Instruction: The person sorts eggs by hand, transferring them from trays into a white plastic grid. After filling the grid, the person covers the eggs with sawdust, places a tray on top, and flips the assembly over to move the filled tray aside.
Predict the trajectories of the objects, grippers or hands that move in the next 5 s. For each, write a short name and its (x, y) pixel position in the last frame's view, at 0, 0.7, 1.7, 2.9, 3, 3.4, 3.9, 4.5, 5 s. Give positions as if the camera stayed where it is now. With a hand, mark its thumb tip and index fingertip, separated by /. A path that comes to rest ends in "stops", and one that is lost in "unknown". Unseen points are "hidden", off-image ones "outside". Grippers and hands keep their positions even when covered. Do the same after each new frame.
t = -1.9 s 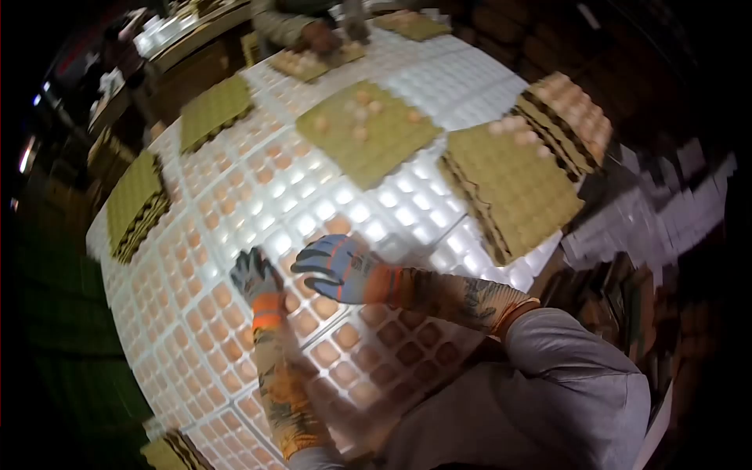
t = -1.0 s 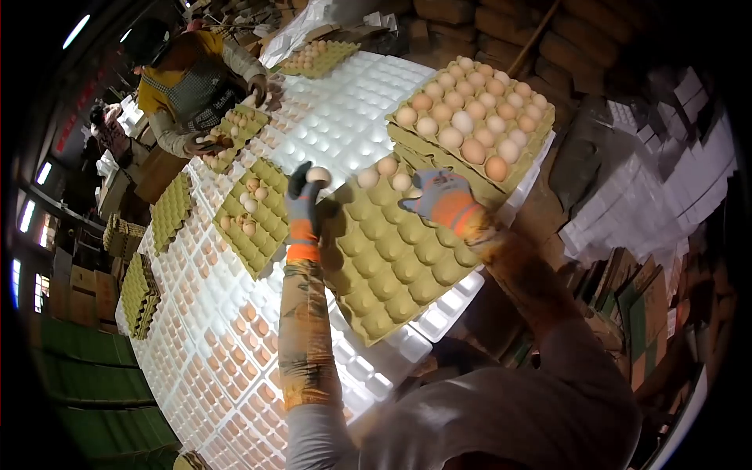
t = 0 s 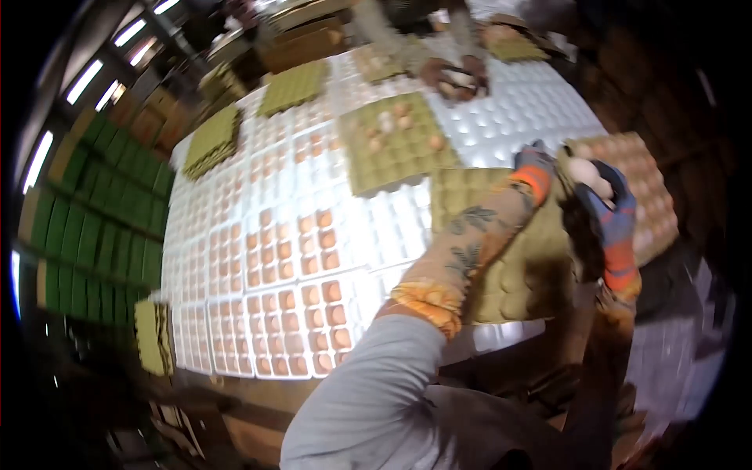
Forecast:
green pulp egg tray: (503, 244) (503, 244) (503, 244) (343, 185) (248, 234) (147, 345) (152, 330) stops
handful of eggs: (371, 181) (245, 218) hidden hidden hidden hidden hidden hidden hidden
handful of eggs: (590, 177) (241, 236) (241, 183) hidden hidden hidden hidden hidden hidden
handful of brown eggs: hidden hidden hidden hidden hidden hidden hidden (445, 298) (412, 284)
handful of brown eggs: hidden hidden hidden hidden hidden hidden hidden (496, 301) (524, 284)
left hand: (544, 170)/(540, 160) (247, 223)/(239, 214) (251, 189)/(251, 182) (321, 339)/(284, 305) (306, 355)/(270, 331) (161, 393)/(155, 392) (163, 368)/(161, 372) (347, 332)/(337, 309) (411, 285)/(416, 271)
right hand: (583, 184)/(594, 163) (261, 245)/(271, 228) (253, 188)/(247, 175) (411, 278)/(405, 257) (301, 305)/(308, 279) (214, 361)/(208, 350) (271, 330)/(273, 318) (496, 312)/(504, 290) (512, 286)/(513, 280)

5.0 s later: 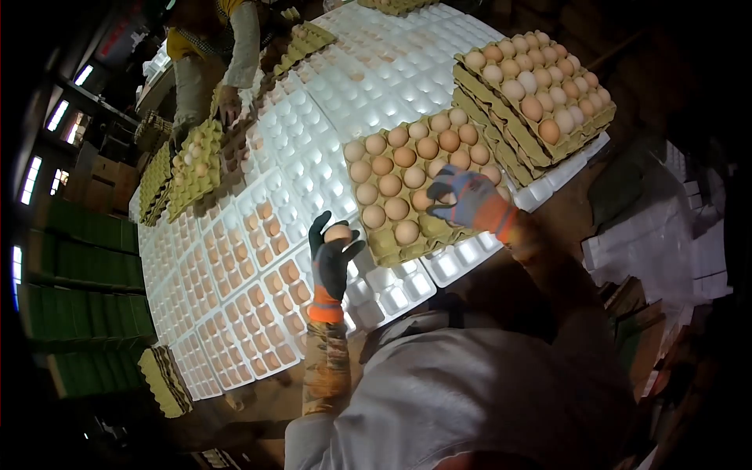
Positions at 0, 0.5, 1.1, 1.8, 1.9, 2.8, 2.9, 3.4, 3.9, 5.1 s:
handful of brown eggs: (338, 235) (358, 214) (354, 177) hidden hidden (193, 197) hidden hidden hidden hidden
handful of brown eggs: (445, 200) (420, 202) (349, 180) (234, 202) (231, 192) (222, 189) (222, 189) hidden hidden hidden
handful of brown eggs: hidden hidden hidden hidden hidden hidden hidden (326, 154) (356, 168) (327, 146)
handful of brown eggs: hidden hidden hidden hidden hidden hidden hidden (352, 137) (401, 144) (348, 150)
left hand: (333, 235)/(337, 222) (357, 219)/(353, 204) (365, 197)/(357, 181) (219, 203)/(210, 191) (224, 203)/(220, 194) (193, 188)/(190, 185) (200, 173)/(196, 168) (252, 186)/(242, 168) (362, 185)/(355, 159) (335, 161)/(322, 146)
right hand: (433, 205)/(433, 199) (418, 230)/(411, 205) (352, 192)/(350, 172) (239, 210)/(237, 196) (232, 204)/(231, 192) (215, 229)/(213, 221) (218, 237)/(212, 226) (335, 194)/(328, 177) (404, 137)/(401, 130) (356, 162)/(353, 141)

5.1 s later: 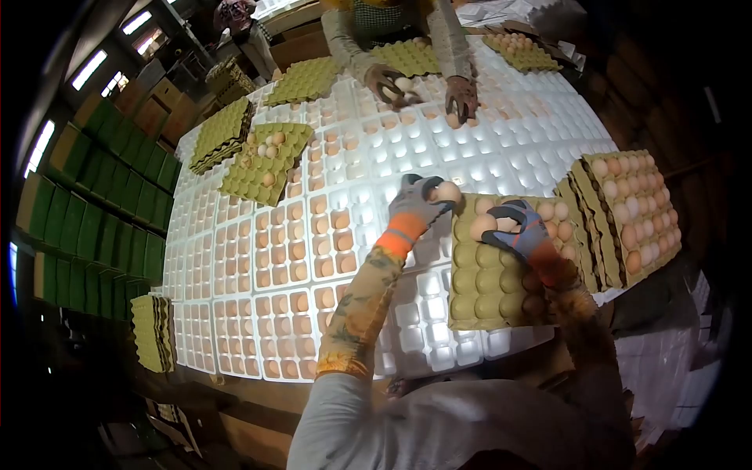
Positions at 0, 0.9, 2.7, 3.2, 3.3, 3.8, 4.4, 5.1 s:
handful of brown eggs: (445, 194) (317, 159) hidden hidden hidden hidden hidden hidden
handful of brown eggs: (491, 226) (349, 162) hidden hidden hidden hidden hidden hidden
handful of brown eggs: hidden hidden (467, 194) (509, 208) (483, 208) (360, 211) (359, 237) hidden
handful of brown eggs: hidden hidden (563, 243) (542, 237) (552, 223) (410, 215) (394, 186) hidden
left hand: (445, 210)/(436, 188) (309, 151)/(314, 146) (467, 186)/(476, 170) (510, 222)/(507, 195) (511, 219)/(507, 196) (364, 214)/(349, 204) (355, 230)/(360, 217) (477, 247)/(475, 225)
right hand: (493, 240)/(492, 214) (349, 163)/(345, 157) (561, 254)/(551, 234) (544, 249)/(547, 231) (550, 234)/(548, 218) (416, 224)/(416, 205) (392, 174)/(392, 165) (600, 329)/(612, 302)

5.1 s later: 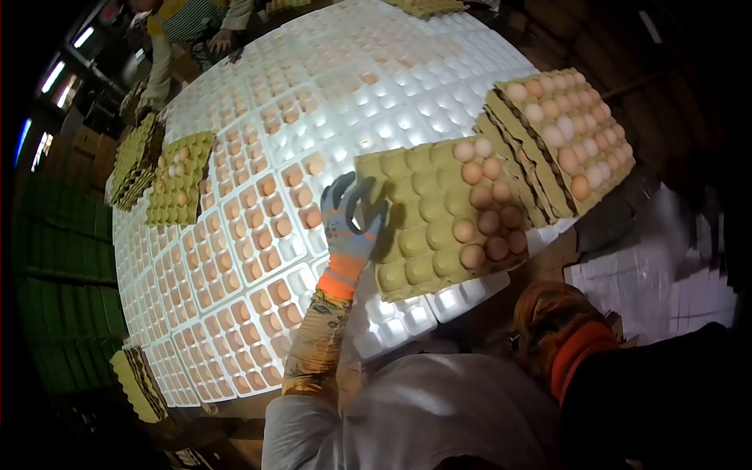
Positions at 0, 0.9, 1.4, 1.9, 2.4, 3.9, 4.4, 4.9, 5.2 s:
handful of brown eggs: (470, 243) (470, 243) (470, 246) (469, 249) (331, 306) (288, 246) hidden hidden hidden
handful of brown eggs: (508, 235) (508, 235) (556, 259) (541, 228) (495, 221) (314, 303) hidden hidden hidden
handful of eggs: (472, 156) (472, 156) (472, 156) (472, 156) (472, 156) (472, 156) (472, 156) (457, 152) (477, 148)
handful of brown eggs: hidden hidden hidden hidden hidden (459, 223) (491, 183) (505, 175) (535, 204)
left hand: (385, 211)/(375, 188) (439, 226)/(437, 235) (478, 248)/(478, 214) (462, 238)/(472, 221) (313, 302)/(325, 285) (298, 259)/(281, 234) (414, 222)/(407, 191) (459, 159)/(448, 141) (477, 161)/(471, 141)
right hand: (549, 279)/(557, 244) (549, 276)/(551, 248) (551, 247)/(543, 232) (539, 220)/(525, 197) (495, 236)/(492, 208) (359, 304)/(348, 291) (474, 193)/(492, 179) (490, 192)/(503, 181) (510, 203)/(513, 179)

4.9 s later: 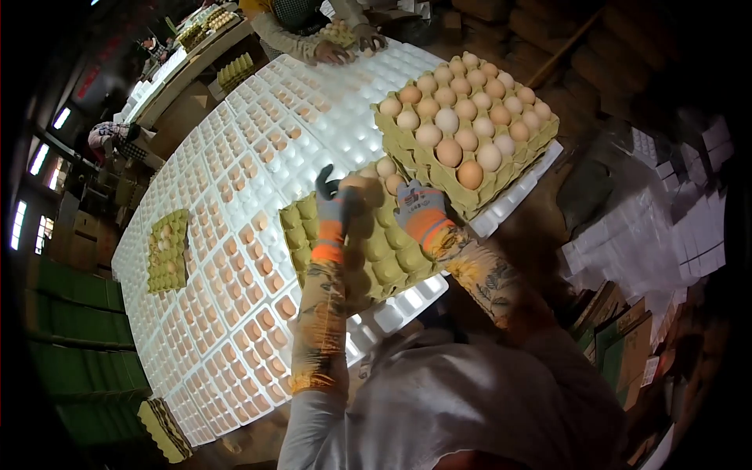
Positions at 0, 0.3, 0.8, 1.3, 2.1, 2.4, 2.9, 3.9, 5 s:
green pulp egg tray: (360, 237) (360, 237) (360, 237) (360, 237) (360, 237) (360, 237) (360, 237) (226, 296) (209, 380)
handful of eggs: (356, 181) (378, 170) (380, 159) (335, 158) (295, 366) (287, 364) (297, 370) hidden hidden
handful of brown eggs: (397, 188) (419, 208) (413, 223) (395, 229) (369, 238) (329, 342) (329, 359) (319, 352) hidden
handful of brown eggs: hidden hidden hidden hidden hidden hidden hidden (357, 292) (370, 263)
left hand: (355, 187)/(343, 174) (377, 183)/(369, 165) (391, 159)/(376, 151) (322, 153)/(341, 152) (299, 368)/(286, 359) (290, 359)/(276, 348) (294, 373)/(287, 360) (233, 377)/(229, 368) (333, 320)/(319, 304)
right hand: (393, 207)/(406, 193) (399, 214)/(400, 190) (399, 235)/(402, 217) (385, 191)/(390, 171) (379, 253)/(372, 232) (345, 350)/(327, 335) (342, 359)/(324, 348) (403, 280)/(398, 264) (379, 277)/(368, 263)

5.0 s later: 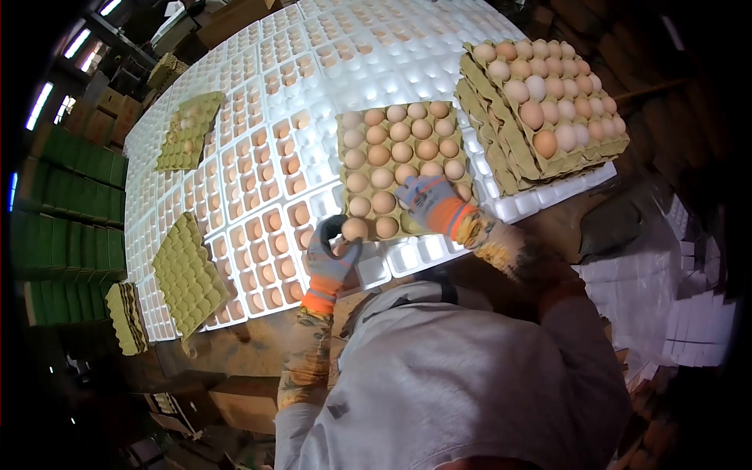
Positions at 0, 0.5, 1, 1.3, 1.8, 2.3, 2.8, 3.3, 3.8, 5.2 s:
handful of brown eggs: (354, 229) (380, 223) (350, 199) (291, 128) (263, 111) hidden hidden hidden hidden hidden
handful of brown eggs: (409, 194) (408, 187) (377, 154) (313, 101) (296, 67) hidden hidden hidden hidden hidden
handful of brown eggs: hidden hidden hidden hidden hidden (335, 115) (338, 127) (341, 105) (353, 144) (275, 84)
handful of brown eggs: hidden hidden hidden hidden hidden (360, 99) (372, 114) (379, 104) (364, 107) (357, 58)
left hand: (351, 239)/(341, 217) (379, 236)/(368, 211) (344, 211)/(341, 185) (304, 141)/(296, 129) (263, 100)/(269, 95) (297, 110)/(294, 98) (337, 135)/(338, 116) (343, 115)/(343, 97) (353, 169)/(359, 150) (282, 90)/(274, 84)
right hand: (411, 212)/(405, 194) (403, 207)/(395, 184) (375, 178)/(373, 149) (320, 110)/(320, 94) (300, 71)/(299, 67) (356, 82)/(355, 70) (371, 115)/(375, 104) (375, 110)/(378, 98) (372, 113)/(369, 108) (351, 64)/(356, 54)

